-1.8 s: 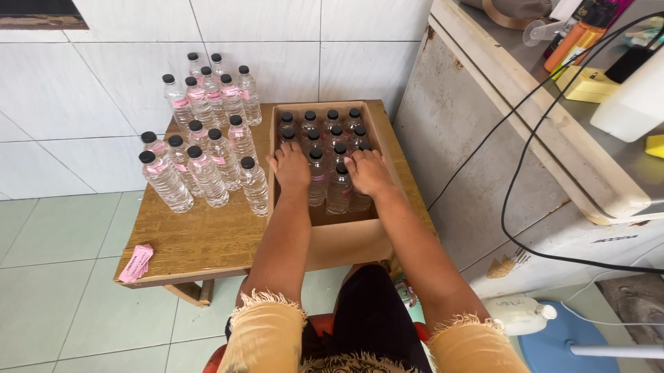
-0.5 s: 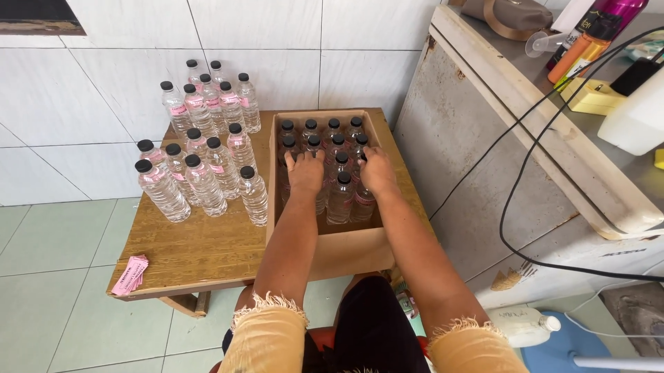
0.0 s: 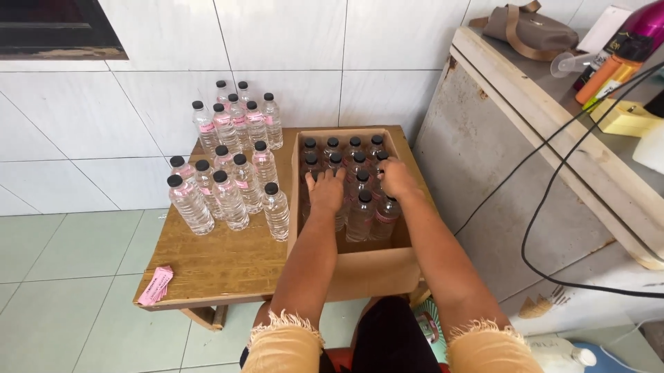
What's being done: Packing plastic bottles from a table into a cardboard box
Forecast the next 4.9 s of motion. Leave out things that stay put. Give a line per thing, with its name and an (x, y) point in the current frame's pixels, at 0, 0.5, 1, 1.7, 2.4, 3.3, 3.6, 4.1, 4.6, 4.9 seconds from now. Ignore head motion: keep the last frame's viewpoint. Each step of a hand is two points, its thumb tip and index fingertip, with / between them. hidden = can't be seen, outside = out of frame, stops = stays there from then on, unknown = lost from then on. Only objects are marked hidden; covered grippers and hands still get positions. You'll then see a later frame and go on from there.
right hand: (379, 175)/(378, 168) (382, 161)/(385, 155) (376, 160)/(379, 154) (381, 162)/(374, 156) (372, 139)/(381, 134) (364, 138)/(368, 135) (350, 162)/(358, 159) (351, 169)/(352, 162) (349, 146)/(354, 137) (351, 147)/(352, 138)

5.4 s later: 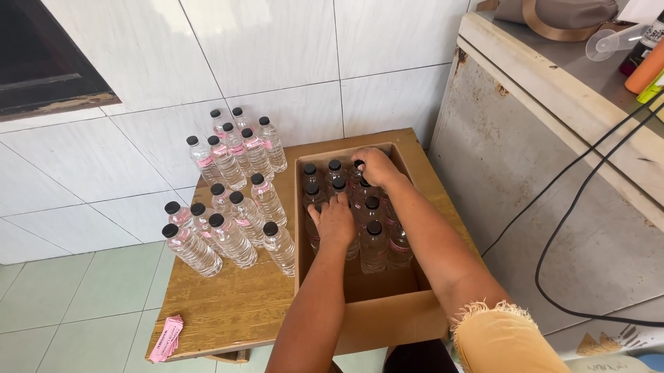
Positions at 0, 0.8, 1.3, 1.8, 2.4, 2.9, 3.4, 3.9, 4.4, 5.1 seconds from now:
left hand: (341, 214)/(343, 201) (331, 196)/(327, 193) (335, 213)/(341, 211) (333, 213)/(339, 209) (336, 206)/(337, 206) (336, 196)/(324, 190) (337, 169)/(332, 157) (335, 170)/(332, 159) (310, 169)/(311, 164) (314, 174)/(305, 168)
right hand: (358, 166)/(351, 161) (331, 194)/(329, 182) (333, 196)/(335, 183) (335, 194)/(331, 185) (333, 192)/(336, 184) (352, 170)/(348, 167) (354, 170)/(349, 163) stops

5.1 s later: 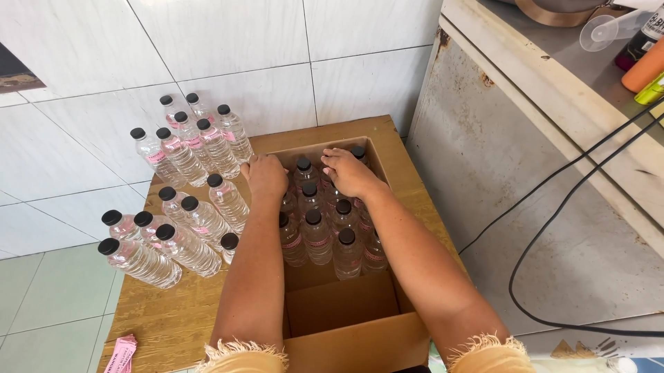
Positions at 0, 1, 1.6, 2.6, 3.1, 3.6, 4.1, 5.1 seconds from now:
left hand: (284, 172)/(274, 165) (279, 153)/(256, 138) (295, 221)/(277, 191) (361, 235)/(342, 219) (361, 233)/(353, 213) (358, 231)/(353, 212) (353, 230)/(356, 210) (362, 227)/(355, 206)
right hand: (326, 169)/(321, 159) (323, 169)/(320, 158) (324, 169)/(321, 155) (376, 239)/(376, 216) (379, 232)/(379, 211) stops

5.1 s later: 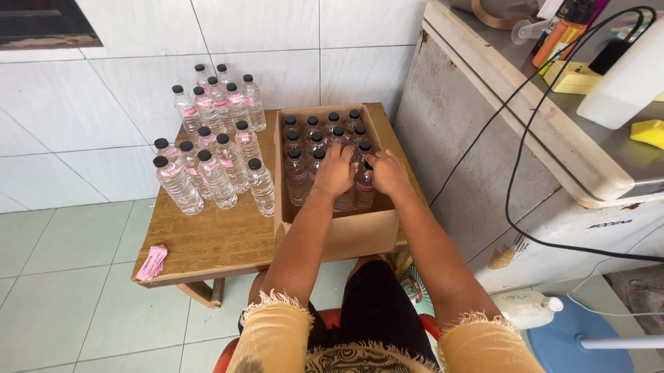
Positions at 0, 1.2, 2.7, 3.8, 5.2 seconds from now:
clear bottle with black cap and pink label: (217, 180) (217, 180) (218, 182) (228, 234) (300, 201)
clear bottle with black cap and pink label: (343, 194) (343, 179) stops
left hand: (357, 164)/(352, 148) (291, 203)/(282, 182) (236, 178)/(219, 170) (238, 218)/(220, 208) (334, 213)/(296, 175)
right hand: (367, 172)/(366, 159) (267, 174)/(271, 144) (230, 182)/(205, 171) (227, 221)/(205, 210) (296, 186)/(292, 152)

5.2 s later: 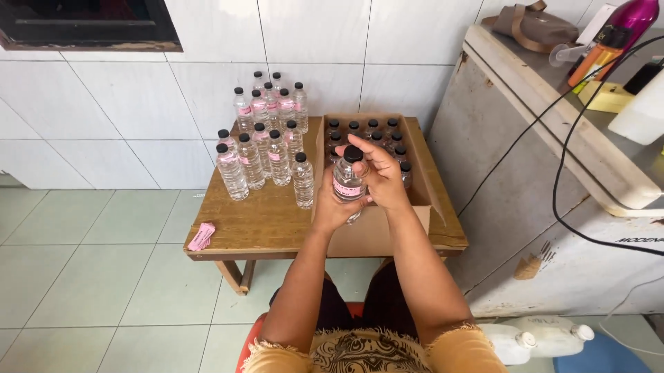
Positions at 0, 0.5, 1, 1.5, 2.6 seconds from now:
clear bottle with black cap and pink label: (349, 183) (352, 176) (352, 168) (353, 166) (355, 155)
left hand: (376, 199)/(345, 163) (372, 193)/(351, 162) (365, 188)/(350, 165) (368, 186)/(351, 159) (368, 178)/(343, 158)
right hand: (351, 165)/(349, 137) (363, 165)/(356, 139) (348, 172)/(357, 141) (360, 163)/(357, 140) (366, 157)/(355, 148)

